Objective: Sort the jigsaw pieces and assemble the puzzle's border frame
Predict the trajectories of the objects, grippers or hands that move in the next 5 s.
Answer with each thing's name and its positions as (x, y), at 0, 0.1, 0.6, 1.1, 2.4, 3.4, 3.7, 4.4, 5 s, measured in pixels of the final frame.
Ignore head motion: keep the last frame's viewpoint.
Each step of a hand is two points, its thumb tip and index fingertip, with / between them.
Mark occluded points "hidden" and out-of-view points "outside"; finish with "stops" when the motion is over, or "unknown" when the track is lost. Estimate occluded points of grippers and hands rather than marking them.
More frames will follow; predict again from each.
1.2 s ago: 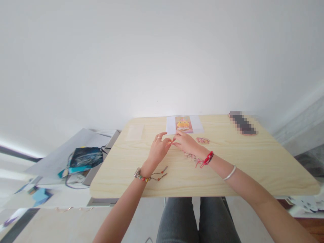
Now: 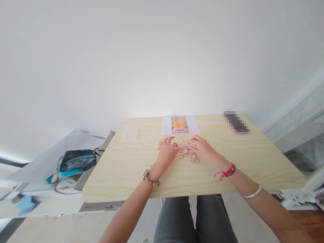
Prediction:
pink patterned jigsaw piece: hidden hidden hidden hidden hidden (178, 143) (180, 145) (200, 139) hidden
left hand: (178, 149)/(178, 149) (180, 150)/(179, 149) (183, 149)/(188, 152) (179, 150)/(179, 144) (167, 149)/(167, 145) (178, 146)/(177, 145) (180, 149)/(180, 145) (198, 140)/(197, 140) (170, 143)/(172, 140)
right hand: (189, 147)/(186, 146) (187, 147)/(183, 145) (189, 148)/(184, 148) (185, 148)/(183, 148) (185, 143)/(182, 142) (181, 148)/(177, 145) (182, 148)/(181, 147) (200, 140)/(200, 141) (198, 143)/(194, 143)

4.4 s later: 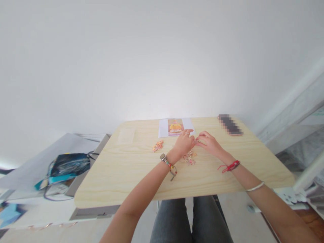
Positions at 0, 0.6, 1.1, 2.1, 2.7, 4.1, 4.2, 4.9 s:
purple jigsaw piece: hidden hidden hidden (175, 152) (175, 151) (187, 147) stops
left hand: (194, 142)/(193, 142) (166, 145)/(168, 143) (171, 150)/(172, 149) (175, 150)/(179, 156) (173, 153)/(173, 150) (178, 150)/(180, 147) (179, 149)/(181, 146) (183, 145)/(186, 146)
right hand: (196, 142)/(196, 143) (194, 145)/(190, 145) (179, 148)/(176, 147) (180, 150)/(179, 153) (178, 150)/(177, 152) (188, 147)/(191, 151) (188, 146)/(190, 150) (186, 146)/(186, 149)

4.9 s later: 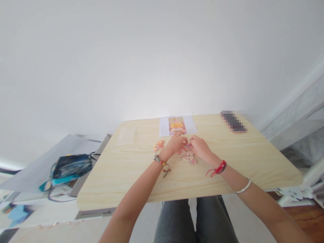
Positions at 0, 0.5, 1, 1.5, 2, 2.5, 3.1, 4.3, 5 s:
purple jigsaw piece: (188, 144) (188, 145) (192, 141) (201, 142) hidden hidden hidden hidden hidden
orange jigsaw piece: hidden hidden hidden hidden hidden hidden (190, 141) (158, 148) hidden
left hand: (185, 144)/(188, 145) (184, 145)/(187, 145) (189, 142)/(190, 141) (197, 143)/(198, 141) (182, 143)/(184, 142) (186, 146)/(188, 145) (187, 146)/(189, 143) (154, 153)/(156, 149) (179, 149)/(180, 146)
right hand: (188, 145)/(188, 147) (189, 146)/(190, 148) (193, 142)/(191, 143) (202, 143)/(201, 143) (198, 146)/(194, 145) (194, 147)/(193, 151) (192, 142)/(191, 144) (162, 150)/(161, 152) (189, 147)/(190, 149)

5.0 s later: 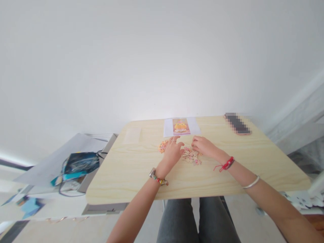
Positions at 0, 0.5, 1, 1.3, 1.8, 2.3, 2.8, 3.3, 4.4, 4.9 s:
purple jigsaw piece: hidden (191, 143) (193, 144) (200, 141) hidden hidden hidden hidden hidden hidden
multicolored jigsaw piece: hidden hidden hidden hidden hidden hidden (195, 140) (194, 141) (208, 143) hidden
left hand: (182, 150)/(184, 146) (188, 146)/(188, 143) (190, 146)/(190, 145) (198, 143)/(197, 142) (180, 144)/(183, 143) (186, 148)/(186, 147) (194, 145)/(193, 141) (193, 143)/(193, 142) (187, 143)/(191, 140) (179, 148)/(182, 147)
right hand: (192, 147)/(194, 150) (193, 142)/(192, 146) (195, 146)/(192, 144) (202, 143)/(199, 143) (201, 145)/(196, 144) (197, 154)/(195, 155) (197, 140)/(195, 141) (195, 141)/(194, 142) (208, 142)/(207, 146) (188, 149)/(190, 150)

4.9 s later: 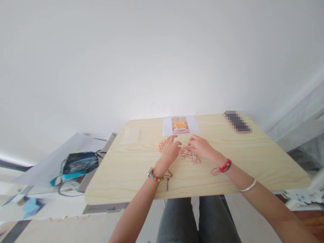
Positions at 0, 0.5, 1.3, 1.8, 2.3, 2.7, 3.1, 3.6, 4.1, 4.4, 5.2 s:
orange-pink jigsaw piece: hidden (186, 146) (163, 144) hidden hidden hidden hidden hidden hidden hidden hidden
pink patterned jigsaw piece: hidden hidden hidden hidden hidden (189, 146) (189, 143) (194, 140) (208, 141) hidden hidden
left hand: (179, 147)/(182, 146) (181, 146)/(182, 147) (158, 148)/(159, 149) (156, 149)/(158, 147) (180, 152)/(181, 151) (182, 150)/(184, 147) (184, 147)/(185, 147) (191, 143)/(191, 145) (192, 143)/(193, 141) (178, 143)/(180, 141) (183, 146)/(184, 146)
right hand: (188, 148)/(189, 149) (187, 146)/(188, 148) (164, 146)/(165, 148) (174, 143)/(174, 146) (186, 152)/(188, 153) (189, 145)/(189, 149) (191, 145)/(190, 144) (198, 145)/(195, 142) (208, 143)/(205, 143) (198, 146)/(194, 145) (190, 146)/(189, 148)

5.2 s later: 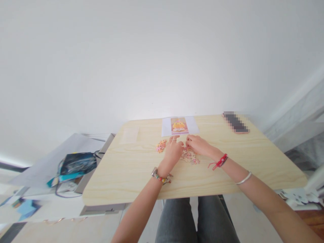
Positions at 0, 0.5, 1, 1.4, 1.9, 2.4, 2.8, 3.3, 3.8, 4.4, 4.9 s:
dark pink jigsaw piece: (186, 145) (191, 142) (205, 140) hidden hidden hidden hidden hidden hidden hidden hidden
pale pink jigsaw piece: hidden hidden hidden hidden (179, 146) (186, 141) (190, 141) (187, 143) (197, 140) hidden hidden
left hand: (182, 147)/(183, 147) (188, 144)/(189, 145) (197, 141)/(198, 142) (174, 144)/(176, 141) (175, 148)/(177, 147) (179, 145)/(181, 146) (185, 146)/(187, 148) (183, 145)/(183, 145) (193, 142)/(193, 141) (176, 144)/(178, 142) (174, 147)/(176, 146)
right hand: (189, 147)/(188, 148) (193, 141)/(194, 143) (208, 139)/(206, 141) (200, 141)/(200, 143) (182, 147)/(181, 148) (186, 142)/(186, 144) (191, 142)/(189, 145) (190, 146)/(188, 143) (199, 142)/(197, 141) (204, 142)/(201, 142) (183, 148)/(183, 147)

